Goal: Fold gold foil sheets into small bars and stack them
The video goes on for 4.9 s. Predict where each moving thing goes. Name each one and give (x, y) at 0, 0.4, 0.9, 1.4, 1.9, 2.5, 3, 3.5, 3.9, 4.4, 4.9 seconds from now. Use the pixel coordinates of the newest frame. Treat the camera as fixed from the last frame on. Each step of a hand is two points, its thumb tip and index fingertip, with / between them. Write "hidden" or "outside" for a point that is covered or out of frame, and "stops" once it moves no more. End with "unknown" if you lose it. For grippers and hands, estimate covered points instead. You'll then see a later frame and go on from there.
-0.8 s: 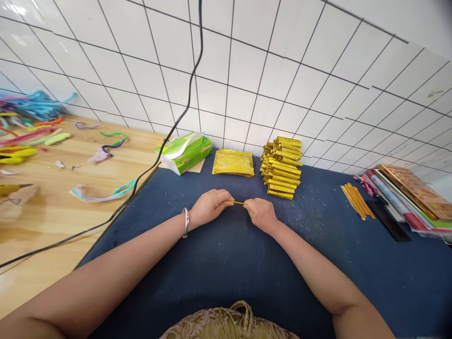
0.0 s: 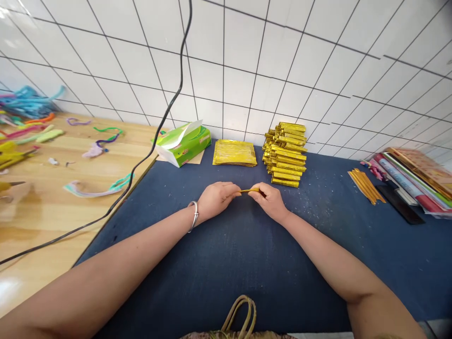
folded gold foil strip: (246, 190) (247, 196) (248, 199) (245, 188) (242, 186) (239, 188) (239, 190) (241, 193) (243, 200) (241, 195) (240, 191)
left hand: (240, 194)/(240, 195) (243, 199)/(243, 198) (246, 201)/(242, 208) (235, 187)/(234, 191) (230, 185)/(229, 186) (226, 186)/(223, 188) (227, 187)/(225, 189) (235, 193)/(231, 194) (242, 201)/(239, 201) (234, 195)/(232, 195) (231, 189)/(232, 190)
right hand: (250, 193)/(250, 193) (252, 198)/(250, 201) (252, 195)/(256, 206) (259, 187)/(258, 196) (257, 189)/(256, 195) (254, 194)/(253, 195) (254, 197)/(256, 200) (250, 197)/(248, 189) (246, 203)/(246, 202) (249, 200)/(248, 198) (251, 197)/(250, 195)

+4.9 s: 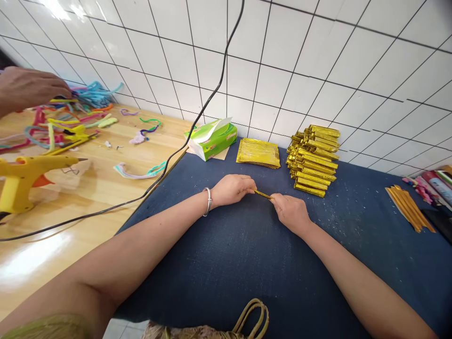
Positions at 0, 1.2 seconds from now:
folded gold foil strip: (263, 194) (258, 184)
right hand: (273, 202)/(272, 199) (264, 187)/(260, 187)

